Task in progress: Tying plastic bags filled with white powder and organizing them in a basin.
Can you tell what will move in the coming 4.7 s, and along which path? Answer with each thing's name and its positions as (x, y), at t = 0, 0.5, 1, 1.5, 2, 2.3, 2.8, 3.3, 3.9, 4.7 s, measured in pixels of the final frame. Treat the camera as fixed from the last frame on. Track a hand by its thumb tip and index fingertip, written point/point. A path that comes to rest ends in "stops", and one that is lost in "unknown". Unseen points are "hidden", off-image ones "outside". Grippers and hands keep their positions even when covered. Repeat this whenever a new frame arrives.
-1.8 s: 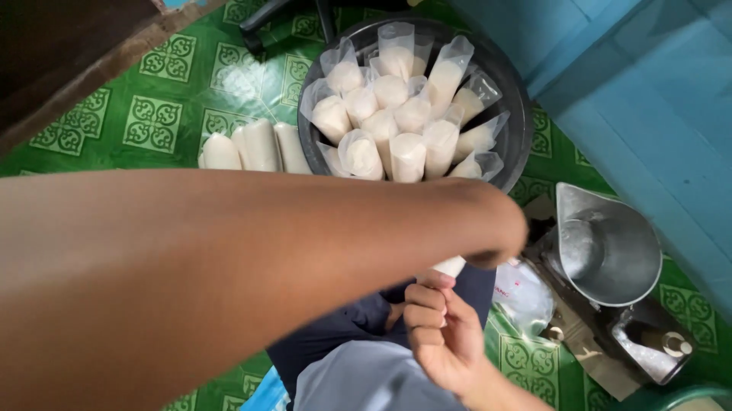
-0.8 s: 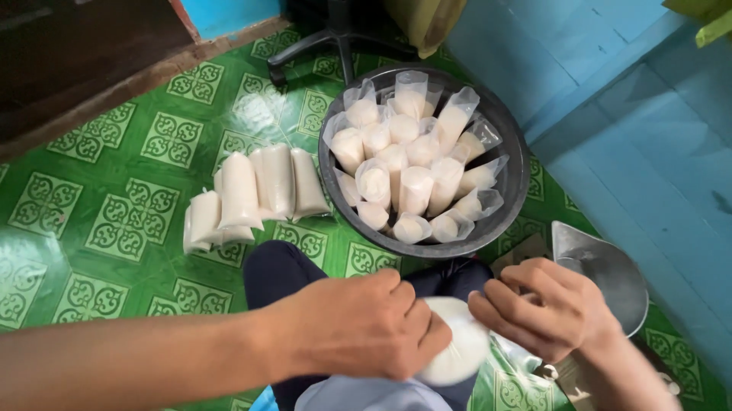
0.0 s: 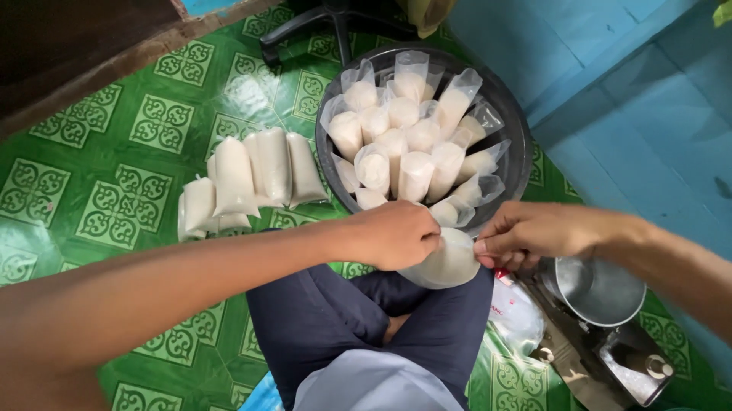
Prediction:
plastic bag of white powder: (446, 260) (424, 222) (568, 344) (420, 244) (433, 234) (435, 227) (430, 227) (435, 219) (434, 228) (430, 225)
left hand: (442, 227)/(413, 252) (456, 200)/(427, 195) (516, 381)/(490, 368) (426, 290)/(409, 279) (436, 223)/(407, 238) (440, 221)/(405, 236) (442, 212)/(411, 236) (425, 206)/(411, 226) (424, 217)/(415, 235) (432, 210)/(431, 222)
right hand: (483, 252)/(500, 267) (453, 229)/(452, 226) (490, 304)/(494, 305) (489, 273)/(476, 256) (452, 219)/(454, 240) (452, 216)/(452, 234) (452, 215)/(449, 230) (461, 207)/(462, 228) (461, 219)/(466, 233) (448, 213)/(436, 212)

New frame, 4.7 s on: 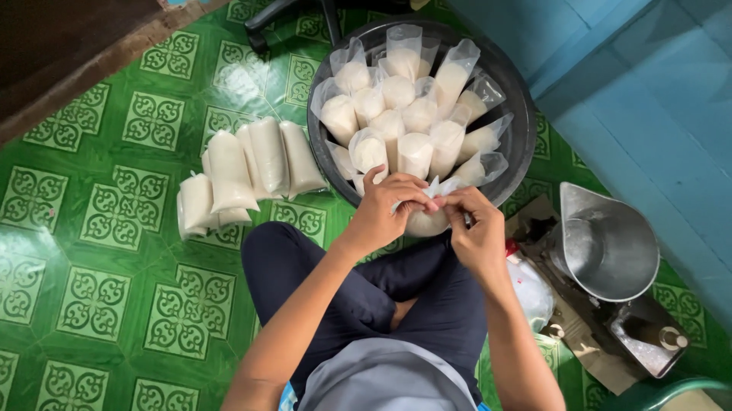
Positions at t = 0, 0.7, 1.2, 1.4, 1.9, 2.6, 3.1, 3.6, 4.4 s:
left hand: (428, 201)/(428, 213) (435, 211)/(426, 205) (432, 203)/(417, 191) (437, 202)/(417, 191) (434, 204)/(420, 194) (434, 194)/(439, 182) (434, 181)/(434, 188) (423, 184)/(421, 197) (429, 195)/(425, 196)
right hand: (445, 203)/(433, 203) (447, 199)/(446, 197) (445, 194)/(437, 201) (448, 196)/(441, 205) (444, 207)/(443, 202) (442, 198)/(439, 205) (449, 198)/(439, 212) (446, 208)/(444, 213) (432, 214)/(439, 216)

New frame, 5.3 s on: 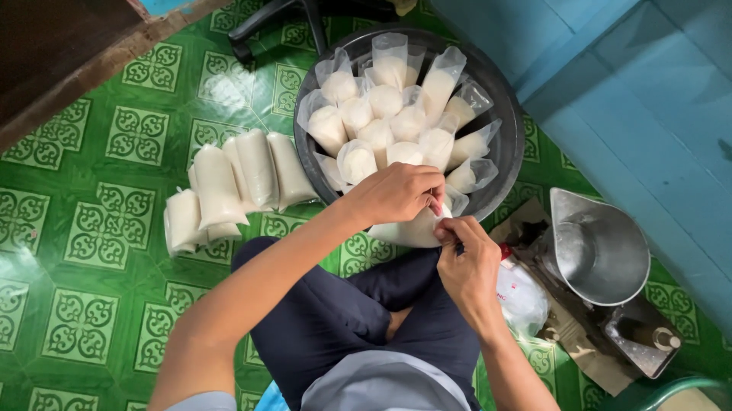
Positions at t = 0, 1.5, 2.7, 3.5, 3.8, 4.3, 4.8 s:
left hand: (439, 201)/(429, 201) (441, 198)/(429, 210) (447, 203)/(438, 204) (432, 189)/(430, 197) (422, 195)/(411, 198) (413, 189)/(399, 192) (403, 212)/(394, 214)
right hand: (437, 221)/(438, 231) (441, 222)/(442, 231) (449, 219)/(442, 229) (448, 215)/(446, 219) (424, 214)/(425, 217) (421, 225)/(421, 231) (430, 219)/(439, 228)

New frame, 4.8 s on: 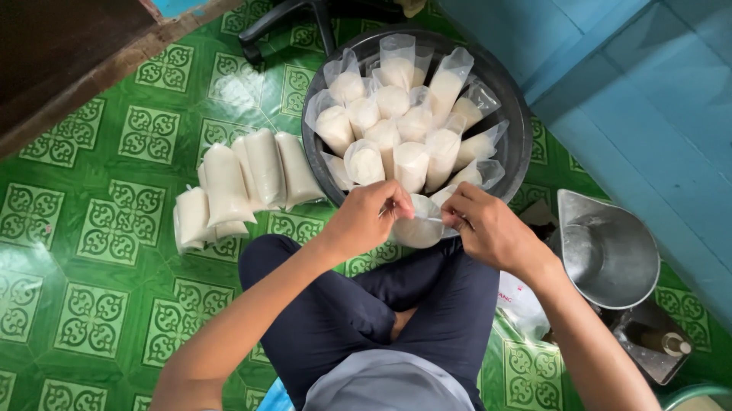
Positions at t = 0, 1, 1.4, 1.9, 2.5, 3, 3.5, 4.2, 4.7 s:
left hand: (413, 209)/(404, 210) (439, 201)/(417, 197) (435, 208)/(433, 206) (415, 204)/(413, 210) (424, 203)/(422, 211) (440, 205)/(424, 198) (431, 205)/(417, 185) (438, 208)/(440, 206) (423, 191)/(422, 204)
right hand: (440, 216)/(449, 225) (435, 183)/(443, 196) (445, 190)/(436, 195) (446, 203)/(445, 209) (436, 196)/(446, 191) (431, 203)/(433, 202) (444, 204)/(439, 209) (442, 215)/(441, 217) (443, 204)/(445, 214)

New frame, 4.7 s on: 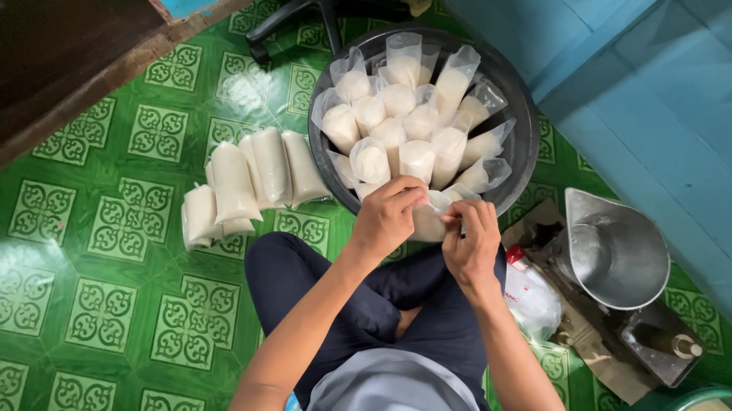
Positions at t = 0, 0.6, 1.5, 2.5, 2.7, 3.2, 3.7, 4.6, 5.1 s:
plastic bag of white powder: (429, 219) (428, 218) (428, 223) (409, 217) (395, 222) (412, 230) (431, 196) (402, 224) (336, 271)
left hand: (426, 192)/(425, 205) (425, 197)/(421, 205) (426, 197)/(413, 207) (432, 229)/(408, 192) (410, 233)/(386, 190) (413, 294)/(349, 221) (411, 310)/(374, 218) (418, 301)/(374, 235) (321, 305)/(268, 262)
right hand: (446, 205)/(448, 215) (451, 210)/(453, 214) (442, 212)/(443, 221) (486, 205)/(470, 208) (421, 264)/(396, 298) (469, 209)/(419, 202) (415, 197)/(439, 170) (404, 230)/(415, 203) (432, 199)/(316, 213)

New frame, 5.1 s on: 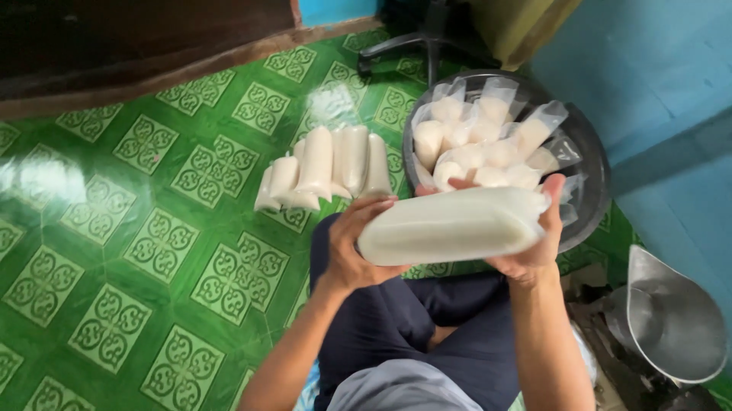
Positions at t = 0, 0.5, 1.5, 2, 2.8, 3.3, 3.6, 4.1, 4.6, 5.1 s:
plastic bag of white powder: (452, 226) (383, 274) (341, 134) (345, 134) (351, 142) (353, 145) (353, 151) stops
left hand: (420, 257)/(393, 205) (307, 249)/(320, 233) (355, 151)/(331, 138) (364, 152)/(335, 121) (364, 159)/(347, 131) (362, 157)/(347, 132) (358, 156)/(343, 135) (336, 229)/(327, 215) (330, 241)/(318, 221) (330, 242)/(318, 223)
right hand: (564, 179)/(451, 173) (430, 278)/(387, 244) (341, 259)/(362, 223) (341, 258)/(362, 224) (337, 256)/(358, 224) (337, 256)/(358, 222) (336, 256)/(357, 222) (334, 264)/(352, 224) (388, 275)/(387, 254) (474, 207)/(475, 194)

